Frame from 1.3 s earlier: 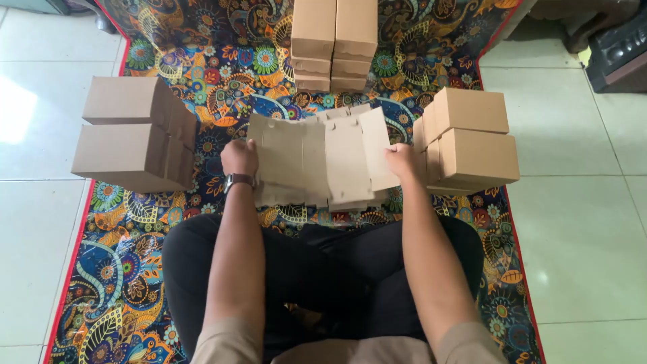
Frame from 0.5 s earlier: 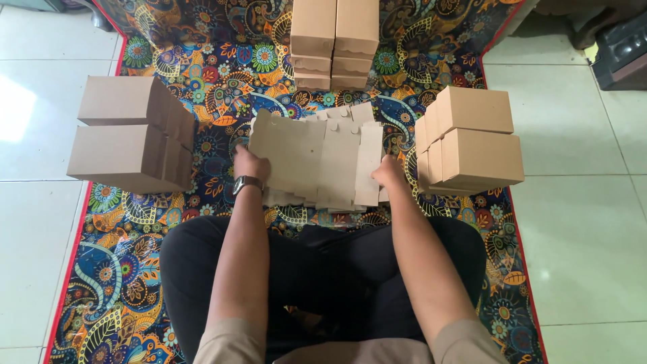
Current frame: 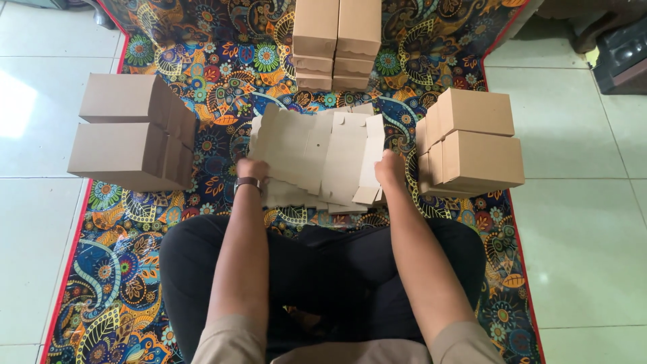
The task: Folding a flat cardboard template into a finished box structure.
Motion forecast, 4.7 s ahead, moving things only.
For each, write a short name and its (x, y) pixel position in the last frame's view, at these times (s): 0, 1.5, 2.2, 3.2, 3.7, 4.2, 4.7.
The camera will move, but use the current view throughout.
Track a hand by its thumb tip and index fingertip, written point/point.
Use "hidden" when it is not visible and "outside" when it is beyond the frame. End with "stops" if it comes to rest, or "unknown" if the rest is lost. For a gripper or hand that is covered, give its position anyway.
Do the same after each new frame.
cardboard box template: (318, 155) (334, 148) (325, 151) (328, 156) (320, 167) (311, 185) (315, 186)
left hand: (263, 165)/(262, 165) (308, 204)/(308, 199) (304, 183)/(301, 178) (317, 196)/(322, 174) (317, 197)/(320, 177) (319, 200)/(315, 179) (324, 210)/(315, 181)
right hand: (376, 164)/(382, 161) (339, 198)/(328, 188) (343, 191)/(343, 182) (344, 143)/(360, 144) (339, 160)/(346, 154) (344, 197)/(327, 182) (359, 198)/(332, 185)

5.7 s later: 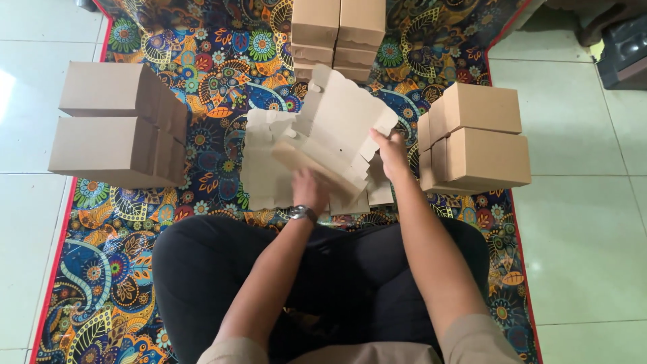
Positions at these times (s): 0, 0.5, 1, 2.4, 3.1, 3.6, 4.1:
cardboard box template: (332, 136) (325, 126) (326, 145) (316, 169) stops
left hand: (323, 188)/(312, 177) (301, 157)/(299, 159) (295, 159)/(287, 157) (336, 199)/(332, 168) (336, 203)/(332, 173) (337, 204)/(332, 172) (325, 205)/(328, 173)
right hand: (366, 130)/(374, 129) (357, 122)/(365, 113) (381, 133)/(398, 131) (356, 175)/(371, 151) (363, 170)/(370, 145) (351, 176)/(347, 152) (347, 195)/(342, 158)

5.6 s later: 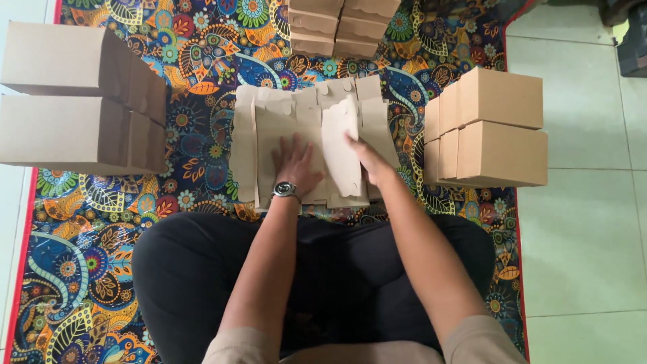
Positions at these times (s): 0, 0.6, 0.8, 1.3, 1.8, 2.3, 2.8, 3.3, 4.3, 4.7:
cardboard box template: (308, 150) (317, 144) (323, 138) (317, 144) (306, 139) (304, 139) (314, 137) (304, 133) (309, 110) (313, 121)
left hand: (323, 174)/(310, 144) (327, 166)/(318, 140) (330, 167)/(328, 144) (321, 172)/(317, 144) (299, 160)/(291, 131) (294, 164)/(274, 140) (279, 155)/(279, 152) (272, 155)/(263, 144) (316, 171)/(316, 177) (337, 194)/(338, 175)
right hand: (340, 131)/(344, 136) (362, 139)/(367, 124) (358, 124)/(368, 125) (337, 155)/(332, 136) (328, 165)/(325, 144) (332, 188)/(310, 148) (321, 184)/(314, 141) (333, 159)/(327, 142) (333, 159)/(350, 156) (349, 164)/(353, 158)

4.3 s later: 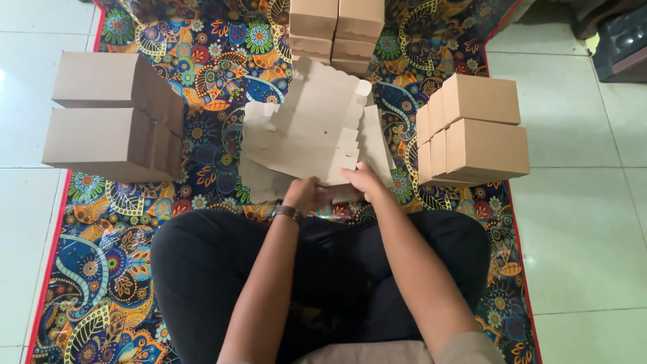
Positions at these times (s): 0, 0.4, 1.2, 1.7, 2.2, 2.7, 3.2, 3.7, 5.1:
left hand: (319, 180)/(319, 186) (340, 201)/(340, 183) (323, 175)/(327, 179) (323, 172)/(324, 170) (322, 176)/(322, 168) (324, 172)/(323, 170) (321, 174)/(319, 176) (321, 173)/(320, 176) (299, 161)/(293, 148)
right hand: (335, 169)/(352, 167) (350, 174)/(354, 169) (329, 170)/(335, 173) (330, 171)/(336, 178) (332, 172)/(334, 176) (333, 175)/(336, 181) (331, 174)/(334, 180) (329, 175)/(333, 181) (343, 152)/(344, 156)

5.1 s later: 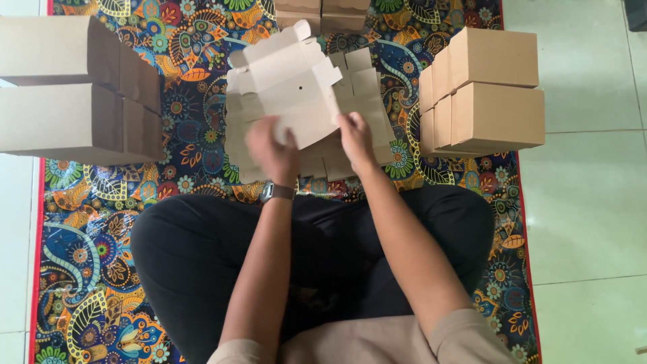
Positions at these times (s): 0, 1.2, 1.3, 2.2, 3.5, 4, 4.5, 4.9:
cardboard box template: (291, 91) (325, 95) (325, 93) (331, 95) (326, 95) (329, 95) (327, 99) (328, 102)
left hand: (287, 129)/(279, 115) (292, 128)/(291, 131) (292, 125)/(287, 129) (309, 142)/(303, 134) (310, 144)/(306, 141) (320, 144)/(305, 136) (317, 156)/(313, 145) (313, 157)/(306, 130)
right hand: (336, 118)/(337, 122) (299, 142)/(303, 147) (307, 131)/(311, 140) (323, 146)/(323, 148) (318, 147)/(317, 146) (321, 147)/(315, 139) (328, 149)/(319, 149) (322, 138)/(320, 132)

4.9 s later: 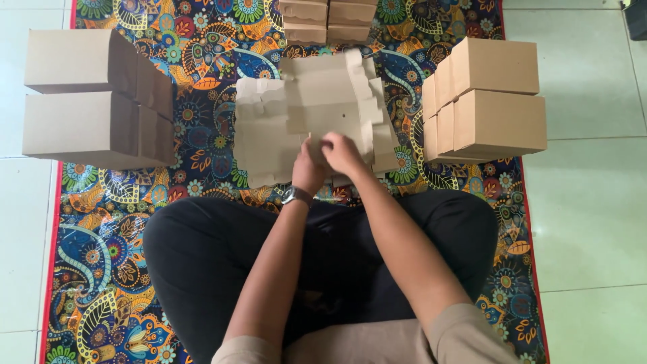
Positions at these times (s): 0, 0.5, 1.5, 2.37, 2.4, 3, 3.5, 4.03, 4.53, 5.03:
cardboard box template: (330, 113) (380, 125) (363, 114) (356, 142) (356, 142) (356, 142) (356, 141) (356, 149) (355, 156) (347, 163)
left hand: (316, 166)/(310, 140) (338, 165)/(364, 140) (311, 136)/(312, 133) (313, 137)/(314, 140) (313, 137)/(315, 141) (310, 136)/(312, 139) (311, 139)/(312, 142) (314, 138)/(315, 133) (309, 136)/(304, 125) (316, 143)/(313, 127)
right hand: (324, 147)/(322, 142) (357, 94)/(377, 105) (328, 128)/(336, 122) (317, 138)/(335, 125) (317, 138)/(335, 125) (320, 138)/(336, 124) (316, 139)/(333, 126) (318, 136)/(335, 123) (333, 146)/(348, 127) (323, 139)/(337, 116)

